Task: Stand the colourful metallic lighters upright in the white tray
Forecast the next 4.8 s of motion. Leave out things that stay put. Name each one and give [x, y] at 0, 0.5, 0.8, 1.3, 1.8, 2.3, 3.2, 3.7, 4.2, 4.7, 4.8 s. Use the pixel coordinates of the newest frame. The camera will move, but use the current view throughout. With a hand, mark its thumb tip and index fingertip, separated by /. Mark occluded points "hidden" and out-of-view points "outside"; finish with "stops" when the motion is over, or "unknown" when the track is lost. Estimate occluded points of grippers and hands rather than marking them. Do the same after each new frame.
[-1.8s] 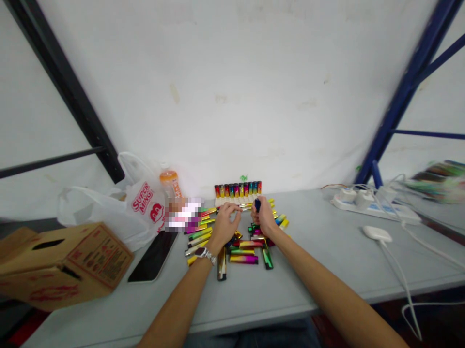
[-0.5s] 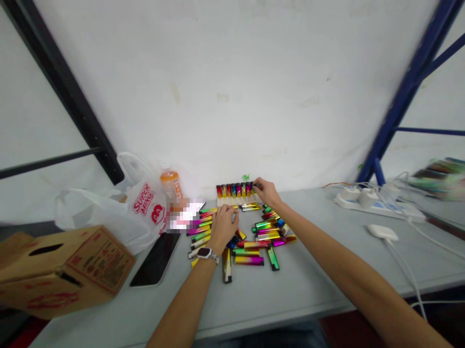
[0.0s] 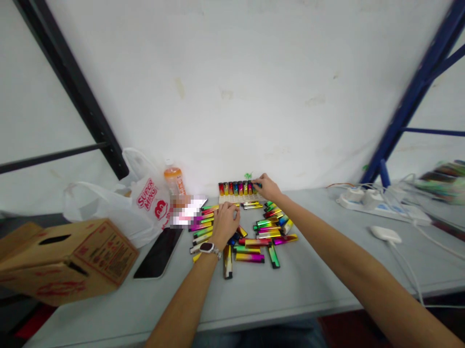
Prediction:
silver and gold lighter: [251, 203] [251, 203] [249, 204] [257, 198] [252, 203] [248, 208] [231, 192] stops
left hand: [238, 212]/[239, 213] [238, 212]/[240, 213] [239, 213]/[240, 214] [242, 210]/[242, 211] [244, 209]/[246, 212] [246, 210]/[246, 213] [233, 192]/[234, 188] [231, 189]/[234, 187] [232, 187]/[235, 185] [227, 196]/[233, 182] [227, 196]/[232, 181]
right hand: [255, 185]/[253, 182] [254, 204]/[249, 195] [252, 211]/[250, 207] [254, 190]/[253, 196] unknown

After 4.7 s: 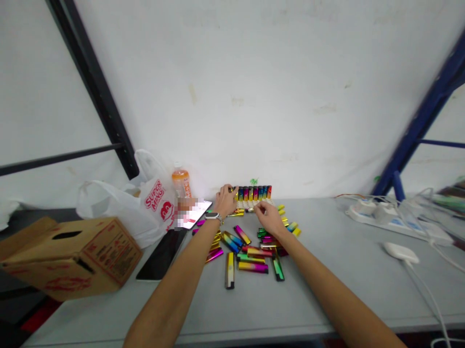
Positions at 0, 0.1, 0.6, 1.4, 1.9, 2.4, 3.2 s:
black and gold lighter: [251, 210] [253, 210] [251, 212] [264, 212] [266, 208] [267, 203] [265, 193]
left hand: [233, 201]/[238, 187] [232, 201]/[237, 185] [241, 214]/[245, 212] [247, 220]/[248, 222] [246, 220]/[247, 223] [237, 220]/[239, 215] [237, 216]/[241, 214]
right hand: [255, 207]/[255, 213] [255, 209]/[253, 209] [251, 215]/[253, 212] [265, 202]/[262, 216] [267, 198]/[259, 210] [265, 198]/[266, 195] [264, 189]/[264, 188]

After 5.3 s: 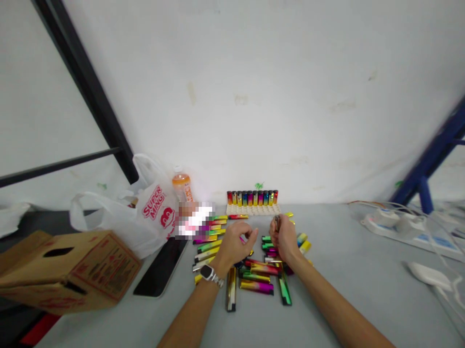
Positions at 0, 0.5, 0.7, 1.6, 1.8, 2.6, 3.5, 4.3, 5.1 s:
dark-topped gold lighter: [277, 223] [260, 220] [250, 217] [235, 199] stops
red and gold lighter: [238, 217] [238, 217] [238, 217] [238, 217] [238, 217] [232, 219] [267, 227] [275, 219] [280, 198]
left hand: [256, 230]/[251, 243] [255, 223]/[252, 219] [253, 221]/[251, 217] [234, 198]/[239, 195] [228, 202]/[237, 193] [220, 224]/[228, 217] [248, 235]/[255, 236] [252, 241]/[256, 241] [260, 232]/[263, 236]
right hand: [278, 212]/[275, 229] [257, 222]/[253, 213] [253, 230]/[248, 212] [257, 230]/[252, 228] [256, 229]/[252, 229] [239, 223]/[235, 219] [267, 216]/[265, 232] [270, 219]/[268, 215] [276, 196]/[278, 194]

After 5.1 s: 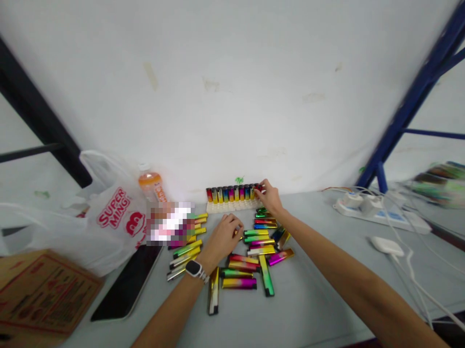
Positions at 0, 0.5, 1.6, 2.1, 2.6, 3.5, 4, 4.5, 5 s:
magenta and gold lighter: hidden hidden [238, 230] [222, 218] [215, 223] [224, 220] [218, 210] [205, 201] [204, 202]
left hand: [241, 228]/[244, 231] [239, 229]/[242, 232] [230, 231]/[239, 227] [230, 218]/[229, 216] [224, 214]/[225, 228] [223, 216]/[230, 231] [209, 224]/[213, 221] [225, 245]/[225, 239] [221, 244]/[224, 236]
right hand: [256, 190]/[258, 187] [256, 185]/[257, 188] [251, 206]/[250, 191] [226, 225]/[227, 230] [236, 218]/[238, 234] [229, 221]/[234, 224] [221, 207]/[224, 204] [207, 196]/[204, 198] [203, 198]/[205, 196]

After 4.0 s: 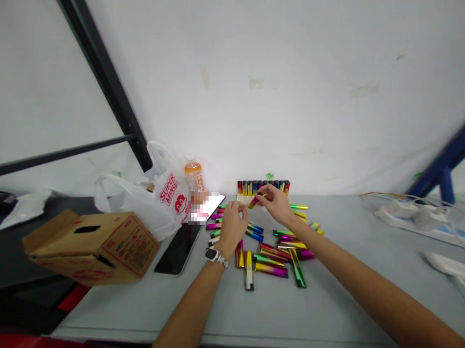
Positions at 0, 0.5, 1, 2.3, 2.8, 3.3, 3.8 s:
magenta and gold lighter: [255, 199] [240, 190] stops
blue and gold lighter: [255, 228] [253, 229] [254, 228] [254, 212] [255, 212] [266, 211] [261, 191]
left hand: [244, 211]/[247, 209] [258, 232]/[257, 227] [253, 231]/[255, 225] [252, 202]/[258, 220] [252, 205]/[257, 219] [259, 204]/[269, 216] [262, 239]/[259, 232]
right hand: [256, 197]/[258, 195] [240, 187]/[237, 188] [238, 188]/[238, 186] [273, 211]/[269, 211] [273, 211]/[270, 212] [267, 212]/[265, 209] [264, 191]/[263, 191]

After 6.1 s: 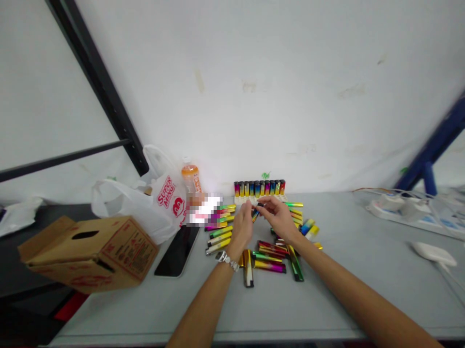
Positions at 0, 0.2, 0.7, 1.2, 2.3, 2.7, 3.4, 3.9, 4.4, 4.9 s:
blue and gold lighter: [256, 213] [253, 196] [251, 188] stops
green and gold lighter: [227, 207] [227, 207] [227, 207] [228, 206] [272, 207] [281, 204] [283, 208] [270, 195] [264, 189] [264, 189]
green and gold lighter: [281, 230] [281, 230] [281, 230] [281, 230] [281, 230] [281, 230] [281, 230] [281, 230] [278, 228] [271, 220]
right hand: [258, 207]/[258, 203] [256, 194]/[256, 192] [251, 187]/[249, 189] [254, 192]/[250, 185] [269, 205]/[272, 208] [275, 201]/[272, 204] [286, 196]/[273, 211] [269, 194]/[268, 188] [264, 187]/[262, 185] [266, 191]/[263, 183]

